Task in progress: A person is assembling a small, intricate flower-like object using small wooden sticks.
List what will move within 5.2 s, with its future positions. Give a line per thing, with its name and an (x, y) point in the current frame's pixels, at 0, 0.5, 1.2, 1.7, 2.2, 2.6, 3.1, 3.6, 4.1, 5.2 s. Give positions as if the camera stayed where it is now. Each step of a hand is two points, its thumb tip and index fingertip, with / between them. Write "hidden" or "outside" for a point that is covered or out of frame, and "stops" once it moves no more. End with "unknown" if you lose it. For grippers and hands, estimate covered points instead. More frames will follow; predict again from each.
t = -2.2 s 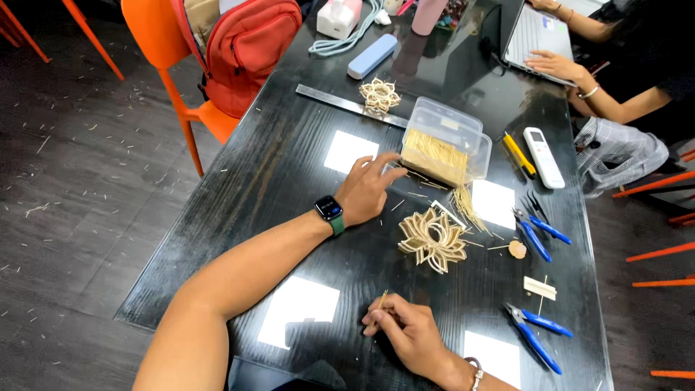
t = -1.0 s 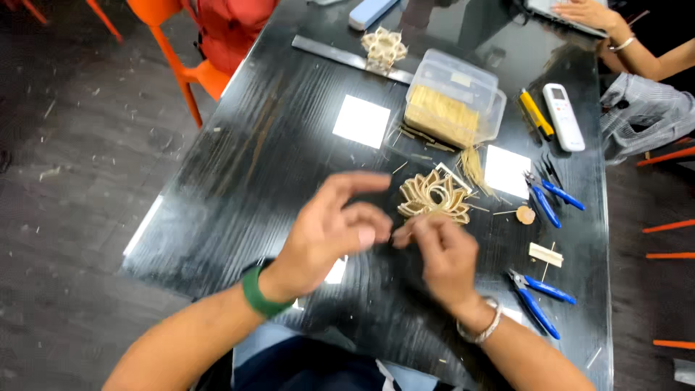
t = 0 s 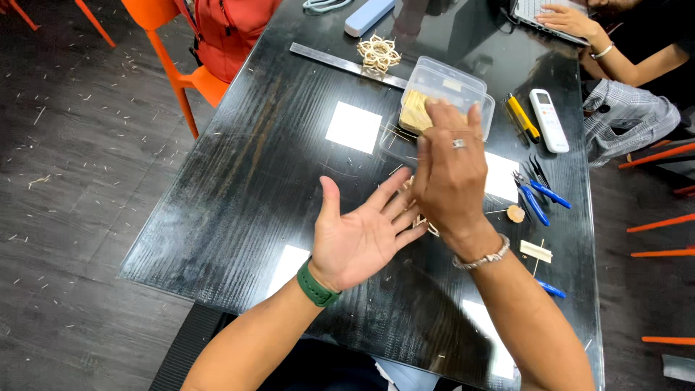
small bunch of thin wooden sticks: hidden (308, 317) (353, 227) (324, 277) (344, 229) (448, 148) (352, 237) (403, 216) (446, 198) (439, 128)
left hand: (316, 177)/(409, 168) (300, 170)/(372, 153) (304, 174)/(387, 158) (320, 175)/(392, 166) (324, 178)/(405, 170) (322, 176)/(389, 165) (343, 184)/(408, 182) (386, 201)/(431, 207) (427, 205)/(434, 190) (366, 104)/(439, 131)
right hand: (419, 136)/(423, 138) (334, 308)/(340, 303) (363, 235)/(353, 206) (352, 283)/(343, 271) (361, 245)/(352, 239) (452, 164)/(465, 173) (373, 255)/(371, 257) (417, 275)/(416, 284) (439, 208)/(430, 223) (439, 143)/(428, 157)

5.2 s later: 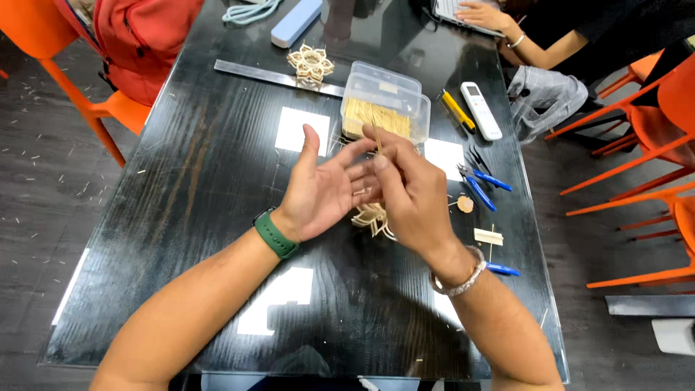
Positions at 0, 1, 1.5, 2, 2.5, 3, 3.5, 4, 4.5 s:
small bunch of thin wooden sticks: (378, 142) (334, 302) (350, 221) (366, 253) (415, 205) (448, 193) (379, 174) (375, 157) (404, 210)
left hand: (300, 123)/(379, 141) (285, 110)/(344, 105) (268, 60)/(373, 81) outside (251, 143)/(269, 72) (400, 153)/(377, 120) (393, 196)/(390, 199) (373, 177)/(377, 174) (397, 220)/(403, 214)
right hand: (381, 159)/(372, 172) (344, 313)/(339, 323) (367, 238)/(361, 240) (374, 254)/(367, 252) (404, 219)/(394, 221) (432, 211)/(421, 208) (417, 207)/(407, 208) (512, 152)/(551, 127) (414, 201)/(416, 198)

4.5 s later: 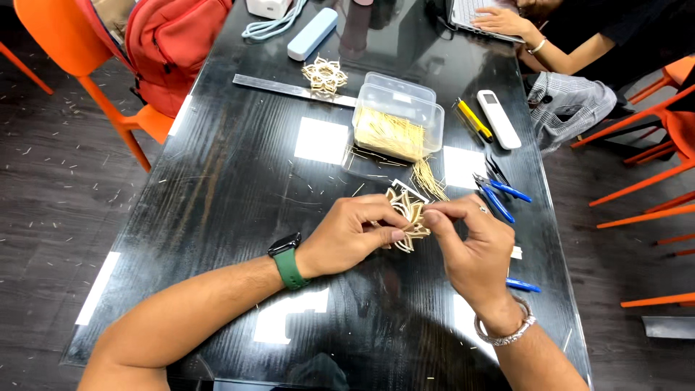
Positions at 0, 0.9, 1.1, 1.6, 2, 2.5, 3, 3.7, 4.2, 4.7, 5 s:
small bunch of thin wooden sticks: (414, 223) (397, 174) (388, 160) (397, 185) (397, 190) (396, 189) (396, 189) hidden hidden hidden hidden
single thin wooden stick: hidden (446, 192) (432, 203) (402, 228) (392, 226) (393, 227) hidden hidden hidden hidden hidden
left hand: (407, 232)/(413, 226) (396, 188)/(395, 185) (389, 167)/(389, 173) (393, 191)/(392, 201) (394, 194)/(392, 206) stops
right hand: (424, 213)/(426, 210) (457, 189)/(451, 193) (442, 194)/(442, 200) (410, 224)/(408, 220) (400, 223)/(398, 221) (401, 224)/(398, 222) (390, 225)/(392, 227) (409, 184)/(406, 183) (441, 180)/(438, 190) (406, 206)/(406, 212) (403, 205)/(407, 213)

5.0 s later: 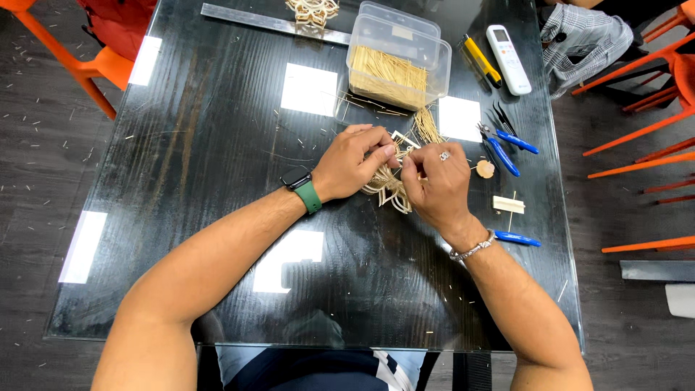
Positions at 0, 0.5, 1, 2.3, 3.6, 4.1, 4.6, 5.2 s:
right hand: (405, 157)/(409, 166) (396, 178)/(395, 177) (391, 172)/(399, 175) (482, 94)/(474, 106) (407, 161)/(404, 167) (412, 164)/(409, 171) (408, 166)/(406, 170) (405, 160)/(405, 164)

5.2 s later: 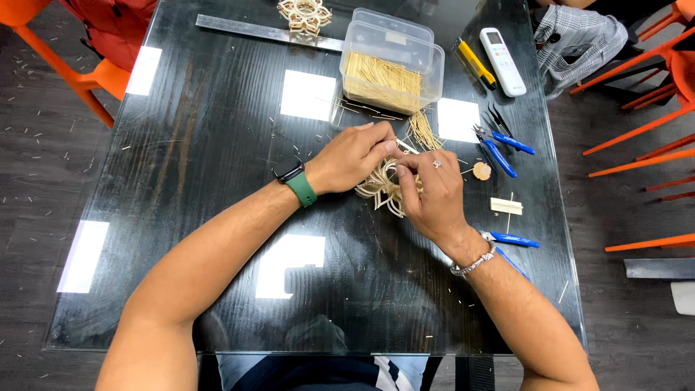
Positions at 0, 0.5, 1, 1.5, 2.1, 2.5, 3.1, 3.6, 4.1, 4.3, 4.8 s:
left hand: (394, 141)/(388, 151) (390, 141)/(387, 152) (389, 140)/(385, 151) (391, 140)/(386, 152) (391, 140)/(388, 151) (392, 140)/(388, 151) (391, 142)/(387, 153) (390, 148)/(387, 160) (389, 160)/(396, 142) stops
right hand: (400, 164)/(399, 167) (396, 164)/(400, 165) (390, 165)/(397, 167) (388, 178)/(392, 177) (389, 181)/(394, 181) (388, 181)/(396, 182) (383, 185)/(396, 188) (424, 126)/(419, 136) (400, 167)/(406, 173) (396, 168)/(402, 173) (392, 170)/(395, 173)

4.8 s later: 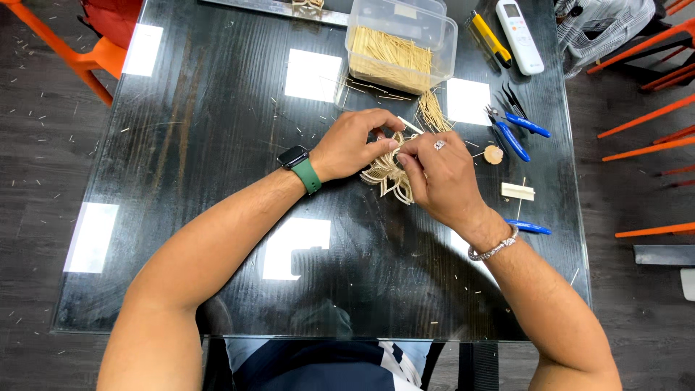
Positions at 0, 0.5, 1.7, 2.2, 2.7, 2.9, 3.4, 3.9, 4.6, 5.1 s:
left hand: (397, 145)/(403, 132) (397, 144)/(403, 131) (397, 144)/(402, 132) (397, 144)/(402, 131) (397, 145)/(402, 132) (397, 144)/(402, 131) (396, 146)/(401, 133) (396, 144)/(402, 130) (411, 107)/(419, 55) (357, 160)/(354, 140)
right hand: (399, 153)/(402, 157) (400, 161)/(400, 162) (403, 159)/(401, 162) (393, 175)/(391, 171) (396, 164)/(395, 165) (394, 165)/(395, 166) (391, 169)/(404, 175) (394, 171)/(402, 173) (438, 80)/(437, 75) (385, 62)/(411, 54)

